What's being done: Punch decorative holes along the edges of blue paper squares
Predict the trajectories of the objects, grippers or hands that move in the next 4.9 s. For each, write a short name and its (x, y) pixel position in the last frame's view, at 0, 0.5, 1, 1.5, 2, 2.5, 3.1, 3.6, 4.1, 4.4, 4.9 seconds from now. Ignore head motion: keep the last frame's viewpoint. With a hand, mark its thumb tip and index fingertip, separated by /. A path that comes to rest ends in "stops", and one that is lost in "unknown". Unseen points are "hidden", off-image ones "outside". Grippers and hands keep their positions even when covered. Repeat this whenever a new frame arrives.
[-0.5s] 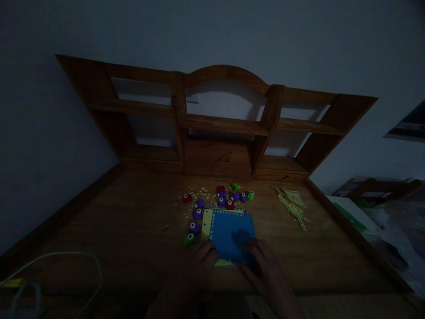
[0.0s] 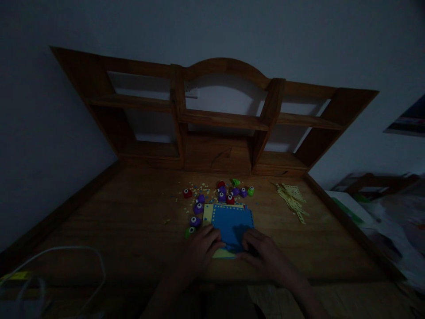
left hand: (223, 243)/(220, 246) (222, 240)/(220, 244) (223, 243)/(220, 245) (217, 245)/(231, 234) (217, 248)/(230, 239) (218, 263)/(231, 249) (222, 274)/(231, 250) (217, 280)/(227, 250) (201, 271)/(213, 249) (222, 290)/(228, 259) (219, 281)/(224, 251)
right hand: (240, 253)/(246, 253) (240, 244)/(244, 247) (239, 247)/(244, 249) (241, 247)/(245, 250) (241, 247)/(247, 252) (254, 245)/(252, 234) (242, 280)/(230, 257) (243, 276)/(235, 249) (246, 275)/(234, 250) (266, 304)/(250, 279) (254, 268)/(242, 247)

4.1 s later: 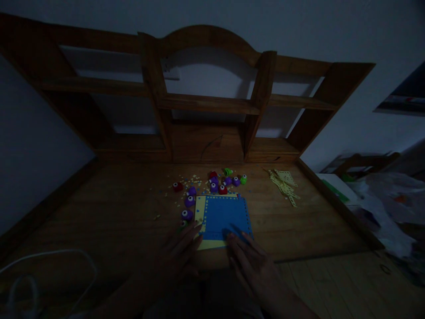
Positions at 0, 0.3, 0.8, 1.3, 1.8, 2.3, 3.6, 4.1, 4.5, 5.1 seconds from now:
blue paper square with punched edges: (226, 218) (227, 220) (217, 216) stops
left hand: (195, 263)/(206, 240) (217, 278)/(221, 248) (213, 270)/(217, 241) (222, 266)/(225, 237) (226, 268)/(226, 237) (234, 277)/(232, 238) (233, 275)/(231, 239) (234, 273)/(231, 238) (235, 271)/(231, 238) (238, 271)/(231, 240)
right hand: (239, 262)/(227, 240) (260, 285)/(244, 265) (247, 255)/(235, 236) (242, 245)/(233, 229) (236, 231)/(236, 232) (236, 231)/(236, 232) (236, 230)/(236, 230) (235, 230)/(236, 230) (236, 230)/(237, 231) (238, 252)/(227, 237)

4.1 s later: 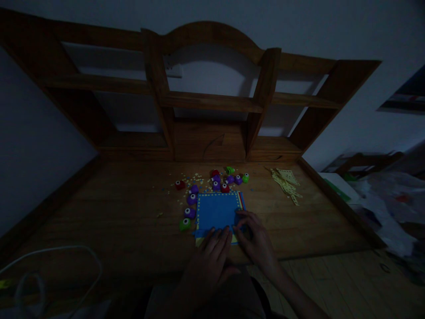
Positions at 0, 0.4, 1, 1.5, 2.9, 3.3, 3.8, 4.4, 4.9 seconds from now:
left hand: (237, 269)/(233, 235) (238, 268)/(233, 235) (241, 268)/(233, 238) (239, 272)/(233, 236) (215, 267)/(225, 243) (195, 268)/(207, 246) (206, 272)/(215, 246) (198, 274)/(207, 247) (176, 265)/(183, 243)
right hand: (238, 228)/(238, 227) (238, 228)/(239, 228) (240, 249)/(230, 234) (251, 250)/(241, 231) (241, 255)/(225, 245) (252, 256)/(239, 245) (238, 263)/(225, 248) (251, 255)/(238, 244) (256, 244)/(246, 232)

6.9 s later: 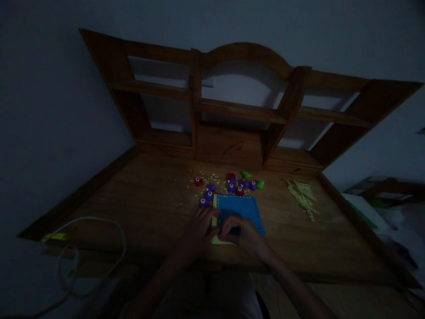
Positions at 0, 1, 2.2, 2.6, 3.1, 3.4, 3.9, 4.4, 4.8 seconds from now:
narrow blue punched paper strip: hidden (228, 243) (229, 244) (242, 251) (245, 256) (245, 259) (264, 246) (203, 170) (194, 166)
left hand: (215, 228)/(222, 215) (220, 227)/(222, 217) (221, 227)/(221, 217) (221, 227)/(222, 216) (221, 227)/(221, 216) (221, 227)/(221, 217) (222, 226)/(223, 216) (234, 249)/(245, 232) (240, 245)/(246, 229)
right hand: (220, 238)/(224, 237) (229, 245)/(229, 242) (237, 239)/(237, 237) (246, 243)/(241, 234) (252, 244)/(248, 241) (252, 238)/(249, 236) (265, 228)/(264, 225) (216, 177)/(217, 172) (251, 220)/(250, 208)

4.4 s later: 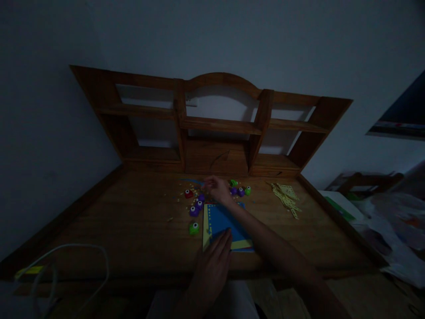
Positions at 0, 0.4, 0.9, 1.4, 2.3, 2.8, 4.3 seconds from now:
narrow blue punched paper strip: (191, 182) (182, 179) stops
left hand: (227, 257)/(235, 237) (232, 252)/(237, 234) (226, 249)/(230, 231) (225, 248)/(229, 229) (224, 249)/(229, 231) (224, 249)/(229, 232) (215, 251)/(224, 238)
right hand: (205, 188)/(205, 183) (240, 224)/(237, 213) (233, 233)/(232, 228) (231, 238)/(230, 231) (230, 238)/(233, 237) (229, 238)/(231, 237) (267, 243)/(269, 242)

